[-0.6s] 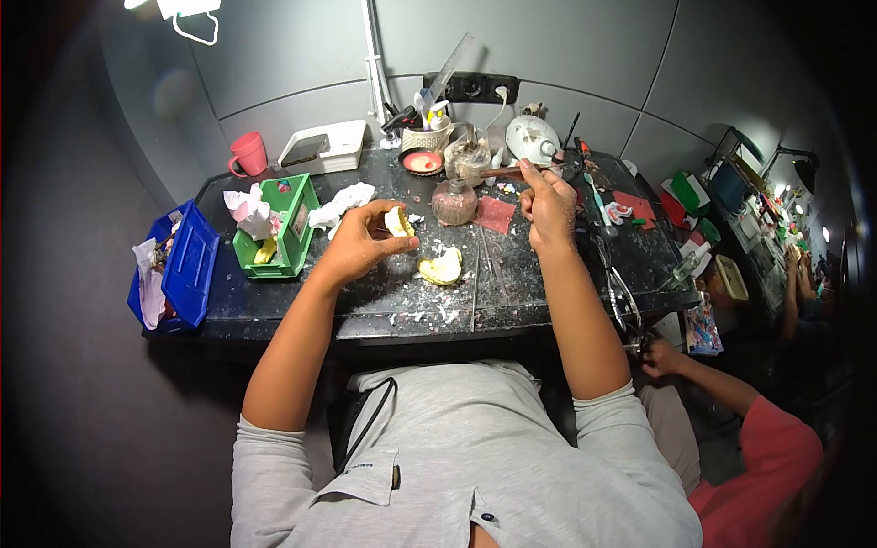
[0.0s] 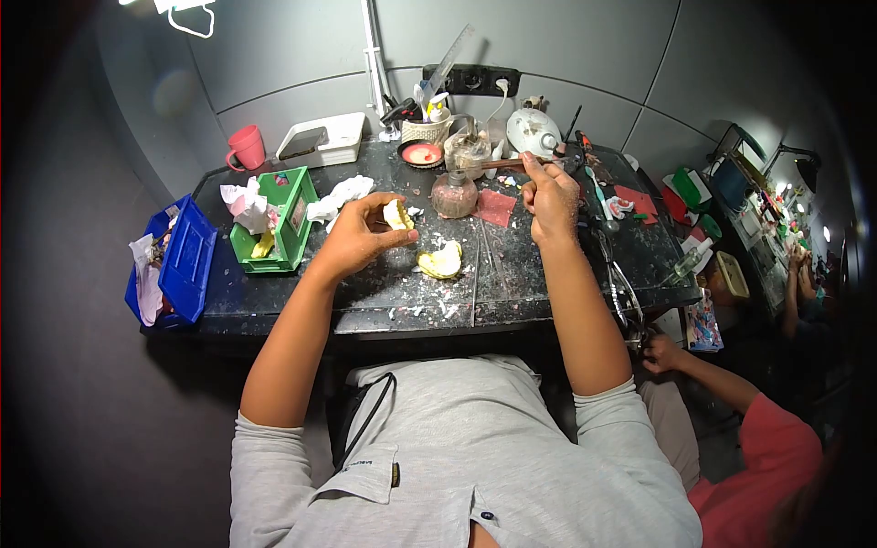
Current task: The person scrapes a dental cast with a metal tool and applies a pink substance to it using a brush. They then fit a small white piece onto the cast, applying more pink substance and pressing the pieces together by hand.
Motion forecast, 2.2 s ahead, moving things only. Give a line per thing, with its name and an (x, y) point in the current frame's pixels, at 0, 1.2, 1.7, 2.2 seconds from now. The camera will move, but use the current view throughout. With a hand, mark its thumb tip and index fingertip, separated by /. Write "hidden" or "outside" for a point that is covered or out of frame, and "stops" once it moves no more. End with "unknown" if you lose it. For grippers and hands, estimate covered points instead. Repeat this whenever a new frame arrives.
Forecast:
wooden-handled metal wax knife: (510, 163) (475, 151) (505, 161) (452, 190)
right hand: (527, 153)/(523, 167) (488, 147)/(488, 146) (522, 156)/(519, 164) (469, 178)/(464, 175)

